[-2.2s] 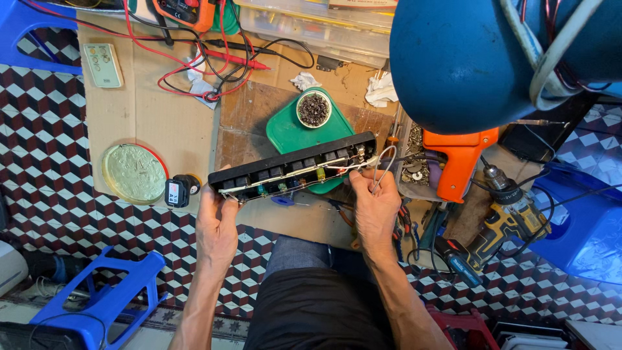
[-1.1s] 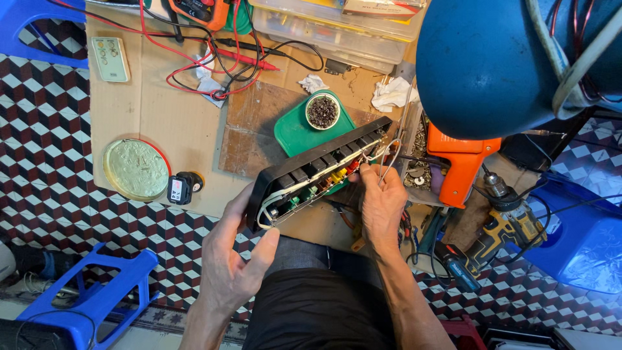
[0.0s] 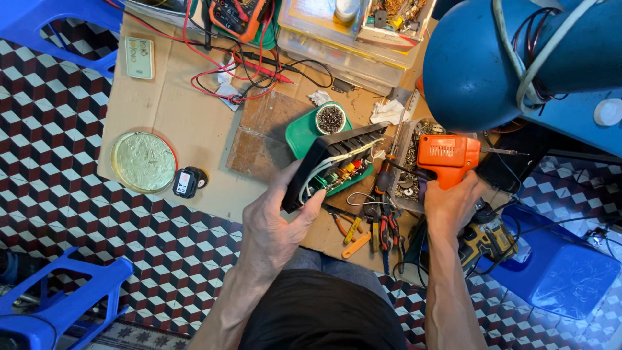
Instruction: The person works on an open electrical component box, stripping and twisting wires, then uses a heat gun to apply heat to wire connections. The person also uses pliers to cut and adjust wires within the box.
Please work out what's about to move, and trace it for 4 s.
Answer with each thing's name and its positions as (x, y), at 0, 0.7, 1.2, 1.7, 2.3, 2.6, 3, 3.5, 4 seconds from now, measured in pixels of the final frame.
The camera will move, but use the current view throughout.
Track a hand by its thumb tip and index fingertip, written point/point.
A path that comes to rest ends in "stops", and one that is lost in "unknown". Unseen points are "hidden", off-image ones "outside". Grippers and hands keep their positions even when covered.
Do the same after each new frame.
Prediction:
orange soldering gun: (448, 157) (485, 222) (433, 222) (428, 214) stops
left hand: (320, 197)/(303, 162) (324, 208)/(308, 177) (318, 212)/(299, 184) (316, 215)/(300, 187) (316, 212)/(300, 184) stops
right hand: (433, 181)/(467, 172) (451, 239)/(467, 212) (394, 228)/(407, 209) (389, 223)/(403, 206) (389, 226)/(410, 202) stops

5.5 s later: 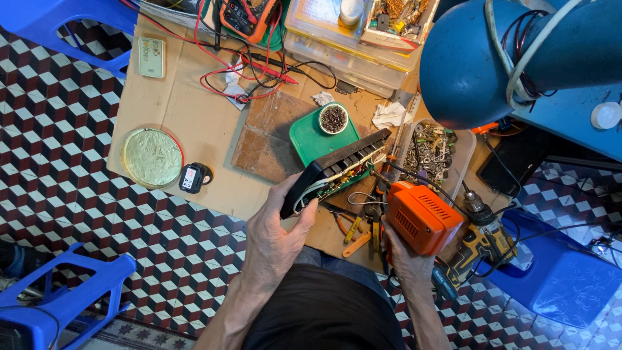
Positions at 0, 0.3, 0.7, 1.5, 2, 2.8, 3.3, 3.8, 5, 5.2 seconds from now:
black open electrical box with colored switches: (331, 170) (331, 169) (322, 178) (314, 197) (314, 196) (313, 194) (313, 190) (317, 185) (329, 197) (329, 197)
orange soldering gun: (423, 218) (424, 218) (460, 232) (418, 144) (411, 140) (410, 135) (412, 137) (445, 221) (415, 224) (415, 222)
left hand: (315, 207)/(303, 177) (314, 208)/(301, 179) (304, 212)/(289, 186) (292, 237)/(275, 208) (292, 237)/(275, 208) (291, 234)/(274, 204) (288, 228)/(273, 201) (298, 217)/(280, 190) (323, 231)/(308, 203) (324, 232)/(307, 204)
right hand: (386, 230)/(404, 212) (388, 229)/(398, 219) (415, 227)/(422, 219) (386, 159)/(383, 161) (380, 154)/(382, 158) (380, 149)/(383, 157) (382, 150)/(382, 154) (406, 222)/(416, 210) (382, 233)/(389, 224) (381, 232)/(386, 227)

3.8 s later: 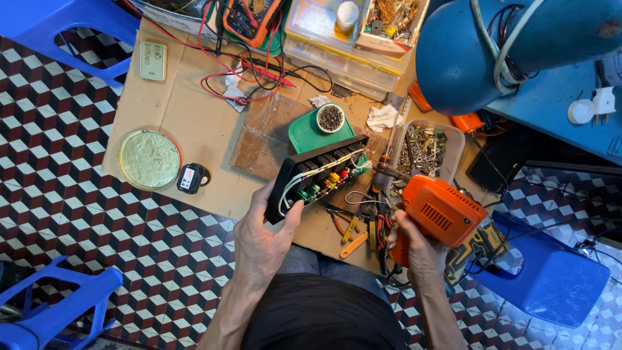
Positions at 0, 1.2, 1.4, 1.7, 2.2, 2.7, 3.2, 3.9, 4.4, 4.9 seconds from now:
black open electrical box with colored switches: (317, 177) (329, 187) stops
orange soldering gun: (437, 214) (409, 221) stops
left hand: (299, 208)/(282, 183) (324, 219)/(309, 192) (324, 221)/(309, 193) (322, 220)/(306, 191) (323, 219)/(306, 192) (321, 218)/(305, 191) (320, 217)/(305, 190) stops
right hand: (400, 216)/(410, 206) (377, 231)/(384, 223) (376, 231)/(381, 227) (375, 238)/(375, 224) (377, 233)/(395, 214) (376, 232)/(398, 211) (377, 233)/(384, 225) (377, 233)/(390, 219) (379, 233)/(393, 218) (378, 235)/(390, 222)

